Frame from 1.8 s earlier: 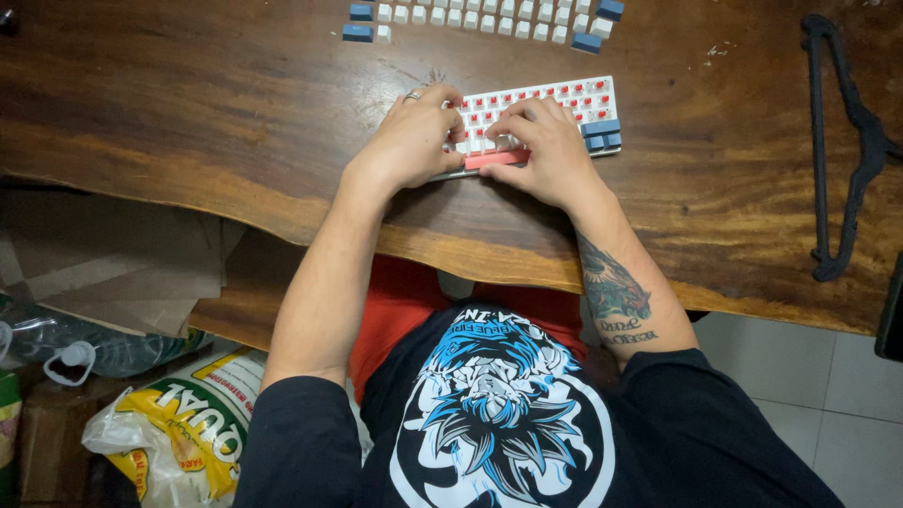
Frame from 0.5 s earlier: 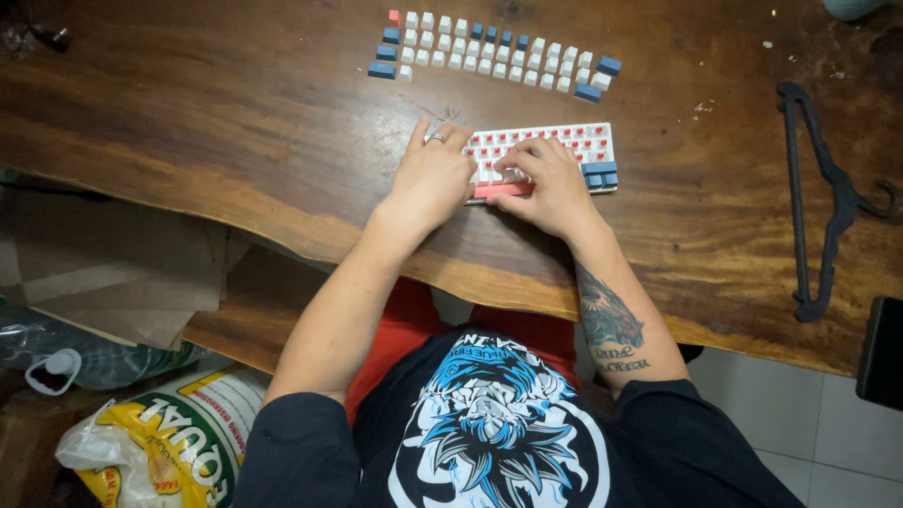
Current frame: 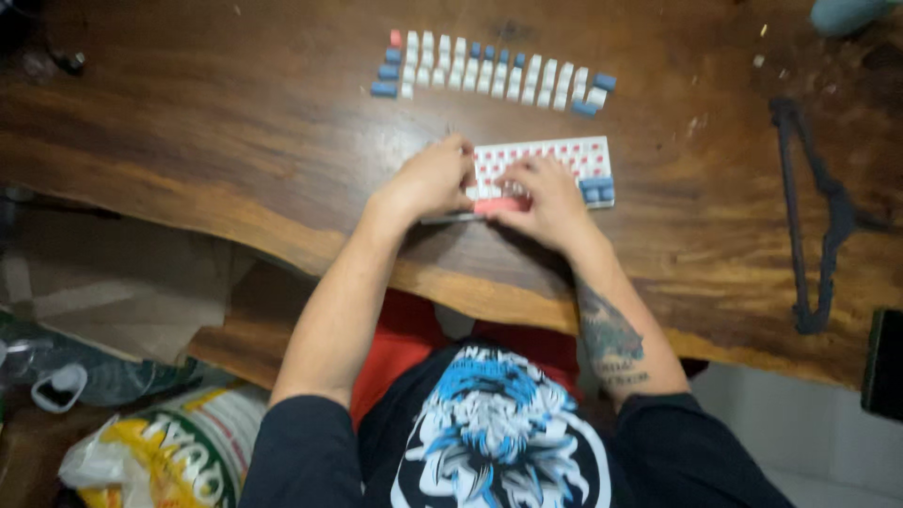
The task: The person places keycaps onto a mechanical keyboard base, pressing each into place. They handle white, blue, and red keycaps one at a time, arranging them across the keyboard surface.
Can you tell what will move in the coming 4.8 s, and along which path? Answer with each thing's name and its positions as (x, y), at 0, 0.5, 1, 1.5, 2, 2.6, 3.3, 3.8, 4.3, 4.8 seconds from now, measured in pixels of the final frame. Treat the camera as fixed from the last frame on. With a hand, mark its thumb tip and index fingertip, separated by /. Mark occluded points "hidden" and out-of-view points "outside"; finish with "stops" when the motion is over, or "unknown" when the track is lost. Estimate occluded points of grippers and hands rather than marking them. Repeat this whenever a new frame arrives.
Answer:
white mechanical keyboard base: (518, 179) (520, 180) (520, 179) (521, 178) (522, 179) (526, 178) (527, 177) (522, 174) (524, 171) (536, 172)
white keycap: hidden hidden hidden hidden hidden (480, 191) (480, 190) (478, 184) (457, 178) (449, 138)
left hand: (472, 205)/(464, 184) (472, 204)/(466, 185) (470, 204)/(465, 186) (471, 203)/(467, 185) (474, 203)/(469, 185) (473, 202)/(471, 188) (475, 198)/(470, 181) (474, 194)/(473, 176) (461, 186)/(464, 170) (439, 174)/(427, 141)
right hand: (494, 219)/(502, 187) (500, 215)/(504, 184) (498, 214)/(503, 184) (498, 215)/(505, 184) (500, 216)/(506, 184) (499, 217)/(505, 185) (498, 217)/(504, 184) (488, 198)/(491, 177) (471, 187)/(474, 170) (465, 145)/(476, 132)

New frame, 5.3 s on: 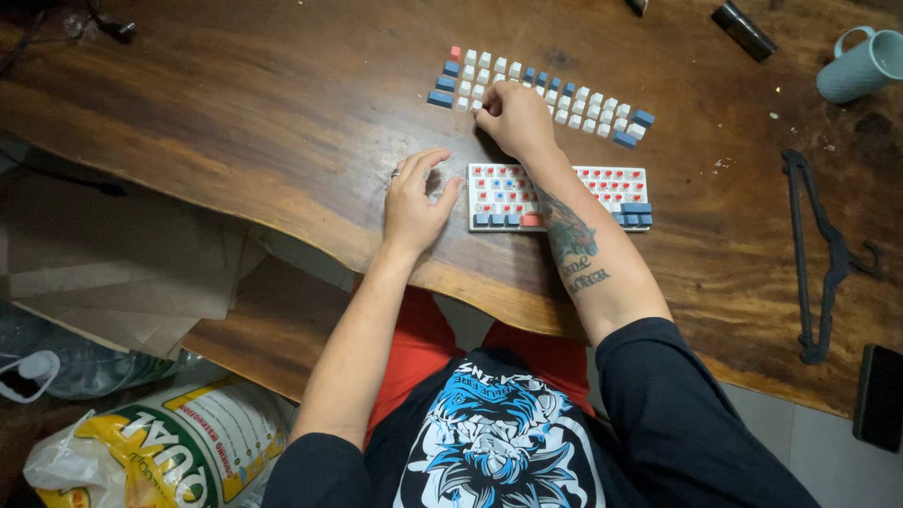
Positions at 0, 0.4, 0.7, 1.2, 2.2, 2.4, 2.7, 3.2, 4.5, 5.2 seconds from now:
left hand: (454, 181)/(446, 155) (453, 181)/(445, 154) (453, 182)/(445, 155) (459, 188)/(449, 160) (500, 243)/(489, 175) (498, 244)/(491, 184) (495, 236)/(490, 192) (516, 239)/(516, 210) (519, 239)/(515, 219) (520, 239)/(515, 218)
right hand: (480, 113)/(489, 107) (476, 117)/(487, 103) (473, 113)/(484, 103) (488, 125)/(496, 102) (571, 200)/(587, 174) (552, 215)/(564, 191) (535, 228)/(539, 211) (526, 229)/(528, 211) stops

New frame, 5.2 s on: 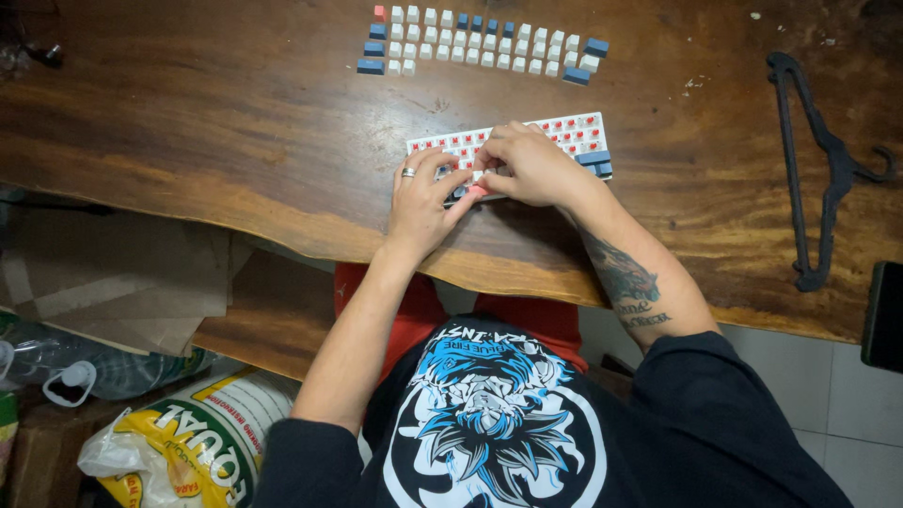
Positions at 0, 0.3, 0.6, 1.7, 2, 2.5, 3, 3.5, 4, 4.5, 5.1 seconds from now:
right hand: (481, 187)/(486, 169) (482, 186)/(486, 169) (481, 186)/(484, 169) (493, 207)/(498, 138) stops

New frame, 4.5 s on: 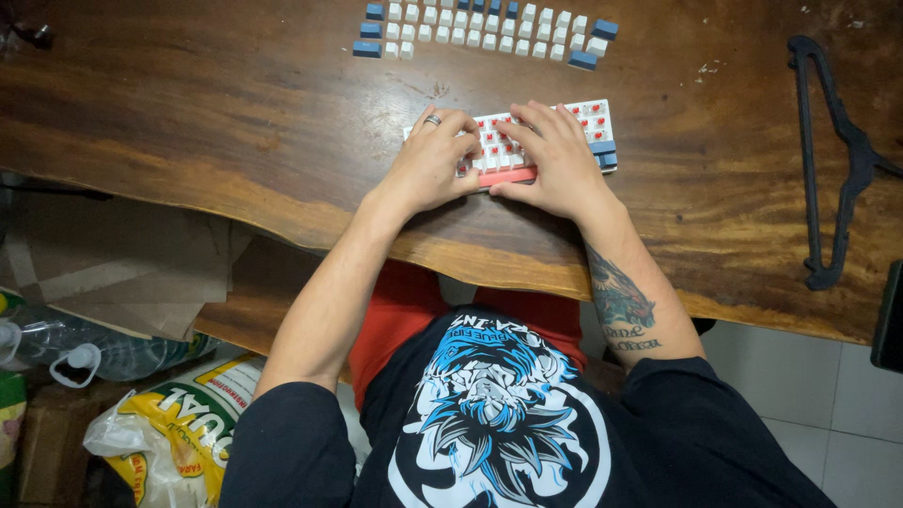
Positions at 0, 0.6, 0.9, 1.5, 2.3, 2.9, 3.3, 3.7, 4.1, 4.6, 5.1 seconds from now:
left hand: (475, 175)/(473, 156) (474, 173)/(474, 155) (472, 174)/(475, 152) (474, 174)/(472, 154) (471, 173)/(474, 158) (472, 175)/(475, 160) (474, 195)/(448, 118) (481, 184)/(446, 114) (483, 182)/(448, 115) stops
right hand: (496, 194)/(500, 124) (496, 195)/(499, 126) (497, 194)/(498, 125) (497, 195)/(500, 124) (496, 196)/(501, 125) (497, 194)/(504, 123) (496, 189)/(497, 130) (494, 177)/(488, 155) stops

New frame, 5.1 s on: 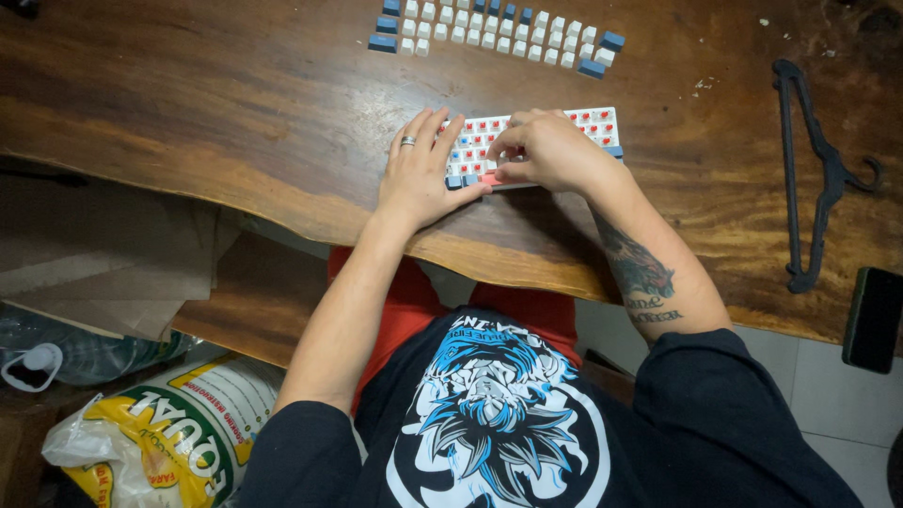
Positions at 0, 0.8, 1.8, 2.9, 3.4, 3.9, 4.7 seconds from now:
white keycap: (494, 164) (493, 162) (490, 162) (494, 160) (483, 109) (445, 51) (440, 44)
right hand: (499, 177)/(495, 157) (496, 175)/(498, 155) (494, 174)/(498, 153) (496, 180)/(501, 153) (484, 122)/(492, 105) (445, 58)/(454, 47) (440, 50)/(448, 38)

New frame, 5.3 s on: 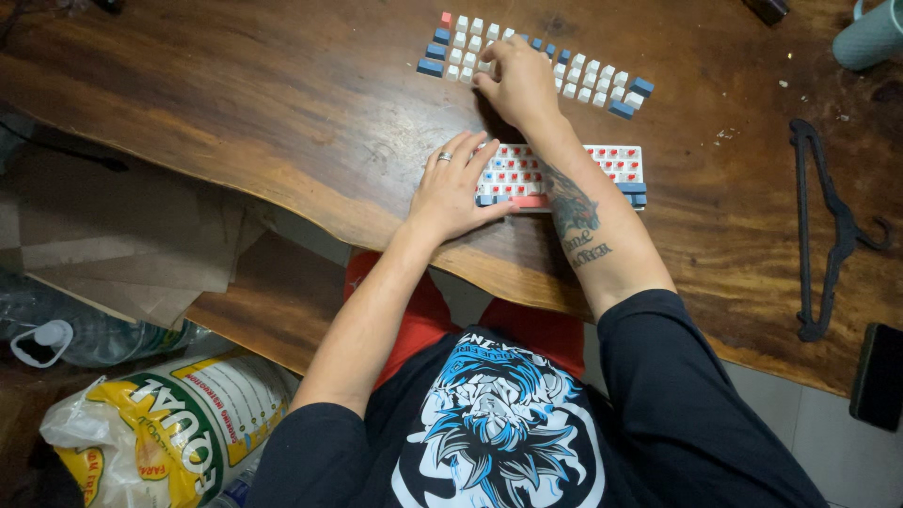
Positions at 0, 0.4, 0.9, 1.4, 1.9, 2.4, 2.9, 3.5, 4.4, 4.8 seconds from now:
white mechanical keyboard base: (553, 178) (553, 179) (553, 180) (554, 179) (551, 177) (553, 183) (538, 189) stops
left hand: (512, 207)/(493, 143) (513, 207)/(494, 145) (512, 209)/(494, 143) (512, 213)/(495, 145) (508, 217)/(498, 144) (488, 228)/(475, 135) (495, 224)/(486, 168) (512, 215)/(511, 200) (507, 211)/(509, 196) (506, 210)/(507, 196)
right hand: (478, 80)/(486, 63) (467, 83)/(477, 69) (471, 81)/(479, 65) (525, 118)/(530, 103) (561, 198)/(567, 160) (583, 222)/(605, 162) (551, 225)/(565, 172) (528, 225)/(536, 168) stops

